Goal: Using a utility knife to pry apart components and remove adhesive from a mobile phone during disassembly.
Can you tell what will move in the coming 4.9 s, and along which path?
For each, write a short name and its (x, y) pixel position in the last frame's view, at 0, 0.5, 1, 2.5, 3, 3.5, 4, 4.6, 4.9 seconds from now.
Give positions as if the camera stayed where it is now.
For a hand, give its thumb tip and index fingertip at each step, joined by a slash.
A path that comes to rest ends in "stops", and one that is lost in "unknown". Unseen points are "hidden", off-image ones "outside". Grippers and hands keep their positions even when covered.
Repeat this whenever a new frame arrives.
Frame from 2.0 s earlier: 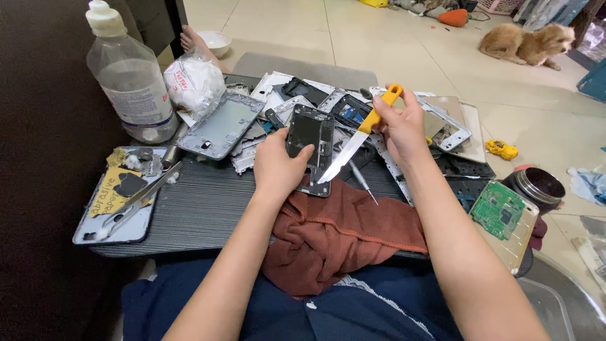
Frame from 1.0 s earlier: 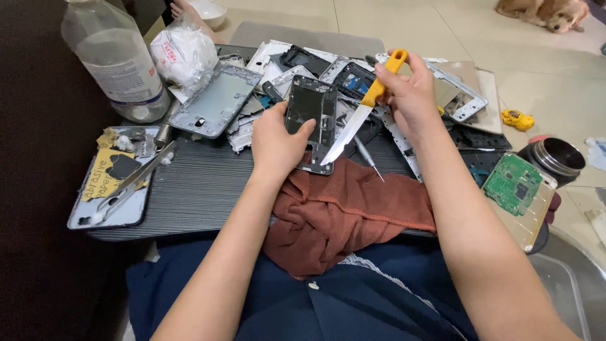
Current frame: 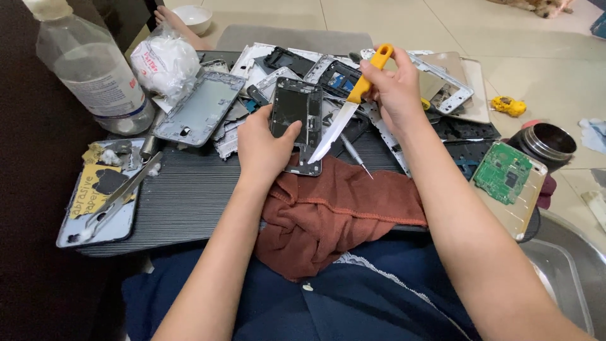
right hand: (365, 65)/(373, 46) (361, 71)/(368, 51) (360, 70)/(367, 53) (352, 74)/(374, 46) (352, 78)/(373, 44) (356, 73)/(376, 43) (358, 70)/(377, 44) (358, 72)/(378, 44) (355, 75)/(374, 45)

